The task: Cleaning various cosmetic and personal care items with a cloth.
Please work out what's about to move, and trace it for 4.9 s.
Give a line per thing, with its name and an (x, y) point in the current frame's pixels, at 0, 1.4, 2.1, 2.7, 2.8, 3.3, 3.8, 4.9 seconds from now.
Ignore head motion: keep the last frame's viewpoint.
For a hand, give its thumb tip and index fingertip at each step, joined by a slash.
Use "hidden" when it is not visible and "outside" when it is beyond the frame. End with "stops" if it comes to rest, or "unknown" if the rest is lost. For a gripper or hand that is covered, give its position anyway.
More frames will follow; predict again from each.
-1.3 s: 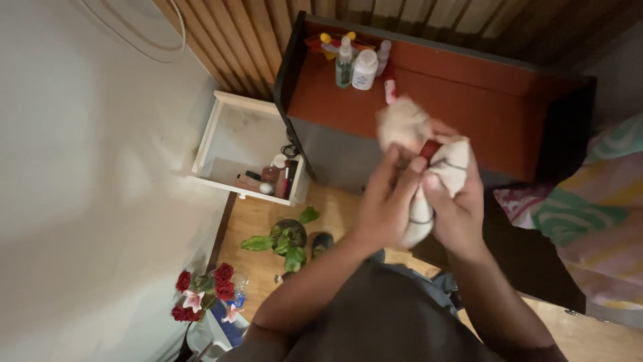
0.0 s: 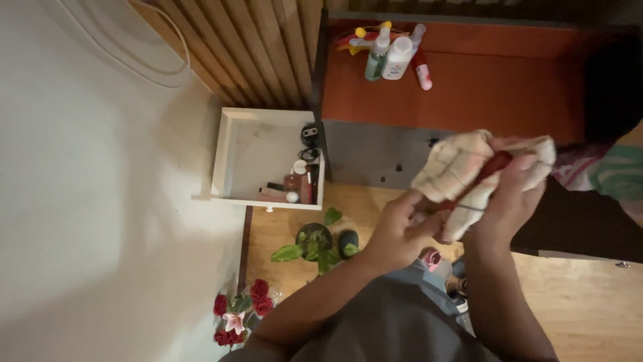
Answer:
cream checked cloth: (472, 176) (520, 119) (532, 170) (478, 197) (472, 196) (426, 210) (394, 209) (398, 159)
long red cosmetic tube: (480, 179) (504, 170) (538, 140) (445, 179) (439, 186) (379, 192) (353, 190) (388, 178)
left hand: (444, 223)/(449, 200) (507, 194)/(498, 171) (489, 177)/(481, 172) (458, 201)/(450, 189) (450, 212)/(440, 198) (381, 219)/(380, 204) (352, 213)/(350, 206) (377, 192)/(383, 206)
right hand: (519, 162)/(503, 157) (565, 122)/(540, 110) (545, 167)/(539, 180) (471, 208)/(468, 204) (470, 193)/(461, 196) (424, 214)/(416, 206) (388, 219)/(383, 213) (404, 165)/(400, 154)

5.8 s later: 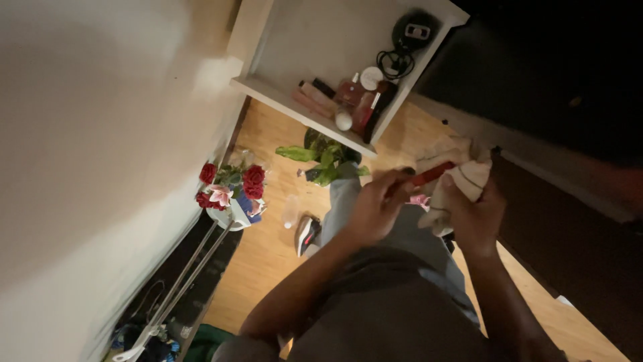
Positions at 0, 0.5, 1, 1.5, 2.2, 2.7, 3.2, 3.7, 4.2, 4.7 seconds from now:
cream checked cloth: (455, 179) (459, 181) (473, 187) (483, 196) (479, 200) (482, 202) (480, 200) (478, 209) (482, 211) (483, 224)
long red cosmetic tube: (426, 177) (369, 123) (314, 63) (297, 70) (338, 58) (357, 53) (357, 55) (385, 31) (384, 44) (381, 58)
left hand: (408, 184)/(411, 180) (361, 136)/(365, 137) (297, 72)/(305, 64) (283, 63)/(279, 64) (332, 56)/(324, 62) (360, 58)/(355, 54) (353, 63)/(347, 64) (377, 38)/(388, 23) (396, 33)/(369, 58) (400, 80)/(399, 88)
right hand: (448, 178)/(455, 175) (453, 186)/(467, 177) (475, 196)/(483, 188) (484, 204)/(497, 196) (479, 209)/(487, 202) (482, 212)/(490, 207) (480, 212)/(488, 206) (480, 218)/(484, 217) (484, 221)/(487, 217) (489, 238)/(479, 232)

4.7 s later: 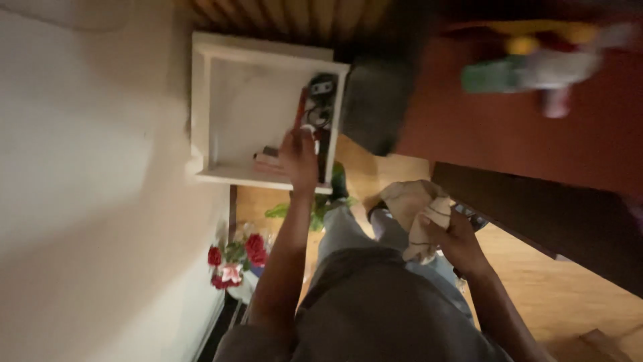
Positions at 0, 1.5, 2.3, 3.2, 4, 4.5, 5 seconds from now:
cream checked cloth: (419, 211) (578, 92) (548, 116) outside (587, 219) (562, 241) (517, 269)
pink lip balm with red cap: (556, 99) (556, 55) (522, 84) outside (532, 200) (511, 226) hidden
white powder bottle: (558, 68) (476, 112) (455, 133) (599, 120) outside stops
green spray bottle: (499, 75) (406, 117) (472, 100) (483, 151) stops
pink and yellow hand fan: (527, 35) (527, 35) (452, 79) (476, 103) stops
left hand: (305, 132)/(309, 137) (528, 115)/(464, 101) (488, 130)/(466, 91) (604, 136)/(589, 108) (610, 228)/(590, 204) (560, 250)/(564, 240) (521, 272)/(491, 280)
right hand: (427, 221)/(421, 219) (545, 111)/(585, 90) (518, 126)/(541, 120) outside (566, 231)/(575, 214) (547, 249)/(569, 228) (502, 276)/(525, 245)

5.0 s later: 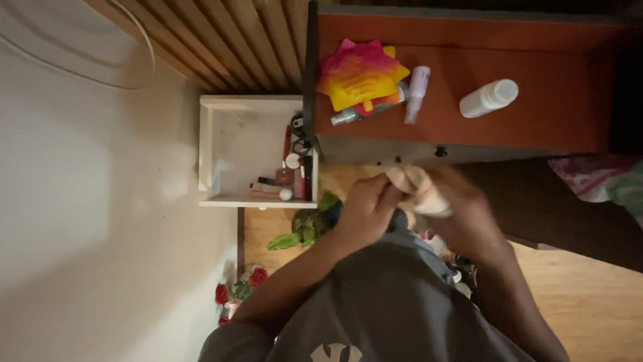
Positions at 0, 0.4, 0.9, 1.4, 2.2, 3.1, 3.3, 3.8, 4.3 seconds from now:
cream checked cloth: (419, 191) (424, 211) (477, 186) (500, 187) (462, 216) (441, 202) (433, 213) (466, 206) (450, 208)
pink lip balm with red cap: hidden hidden hidden (475, 184) (436, 197) hidden hidden hidden hidden
left hand: (408, 184)/(399, 203) (415, 208)/(398, 207) (466, 187)/(452, 187) (492, 181)/(478, 187) (438, 196)/(433, 186) (423, 212)/(426, 194) (417, 208)/(424, 201) (444, 216)/(441, 196) (430, 200)/(435, 194)
right hand: (412, 201)/(417, 168) (406, 228)/(410, 223) (464, 175)/(460, 175) (482, 195)/(489, 171) (457, 192)/(450, 183) (433, 196)/(437, 181) (429, 225)/(434, 204) (448, 195)/(455, 212) (437, 219)/(444, 207)

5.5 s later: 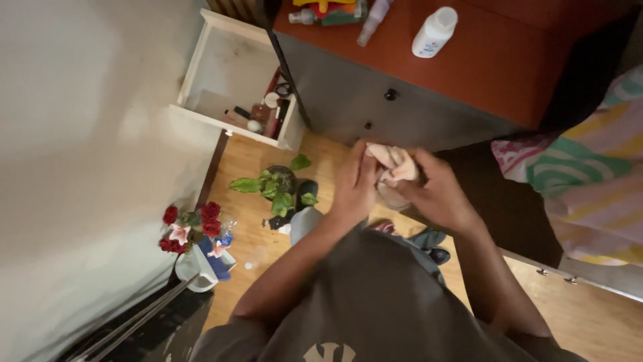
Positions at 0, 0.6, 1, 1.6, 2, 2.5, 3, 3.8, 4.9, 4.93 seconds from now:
cream checked cloth: (394, 169) (386, 160) (348, 137) (369, 137) (384, 160) (412, 189) (385, 184) (314, 169) (408, 179) (410, 178)
pink lip balm with red cap: hidden (377, 151) (344, 120) (373, 121) (368, 141) (370, 153) (371, 166) (286, 154) (377, 173) (378, 175)
left hand: (371, 155)/(377, 141) (365, 137)/(380, 131) (333, 113)/(352, 119) (362, 130)/(366, 121) (379, 142)/(363, 148) (396, 157)/(397, 169) (358, 159)/(367, 145) (289, 158)/(313, 184) (365, 190)/(376, 189) (365, 191)/(378, 191)
right hand: (387, 186)/(394, 160) (392, 148)/(385, 166) (341, 142)/(340, 157) (360, 139)/(361, 135) (376, 151)/(374, 162) (402, 184)/(407, 165) (390, 150)/(382, 153) (309, 170)/(307, 147) (431, 144)/(414, 164) (431, 149)/(420, 164)

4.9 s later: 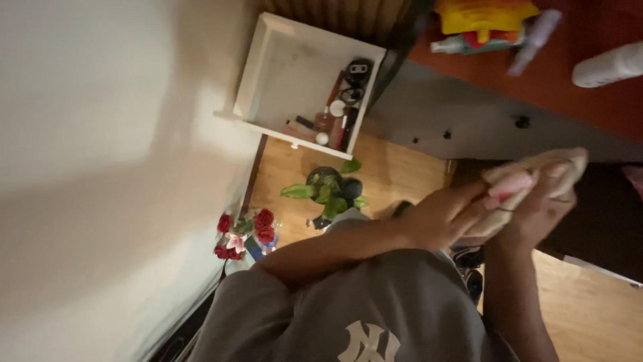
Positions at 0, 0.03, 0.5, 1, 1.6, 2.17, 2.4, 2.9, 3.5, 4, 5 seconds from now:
cream checked cloth: (527, 191) (528, 190) (455, 173) (448, 161) (416, 206) (413, 212) (413, 207) (415, 205) (432, 174) (488, 228) (575, 110)
pink lip balm with red cap: (508, 187) (510, 189) hidden hidden hidden hidden hidden hidden (281, 108) stops
white powder bottle: (609, 66) (609, 66) (609, 66) (609, 66) (609, 66) (609, 66) (609, 66) (609, 66) (609, 66) (609, 66) (562, 119)
left hand: (484, 203)/(489, 201) (484, 205)/(491, 203) (452, 153)/(467, 189) (434, 144)/(454, 168) (330, 110)/(326, 116) (310, 114)/(310, 114) (307, 114)/(308, 112) (304, 113)/(305, 112) (359, 120)/(364, 123) (508, 52)/(507, 36) (559, 145)/(558, 102)
right hand: (563, 155)/(532, 175) (561, 160)/(538, 175) (438, 184)/(465, 147) (424, 188)/(441, 156) (417, 201)/(420, 207) (419, 212)/(420, 215) (419, 205)/(420, 209) (421, 202)/(423, 207) (465, 173)/(436, 179) (629, 227)/(608, 211) (595, 146)/(598, 98)

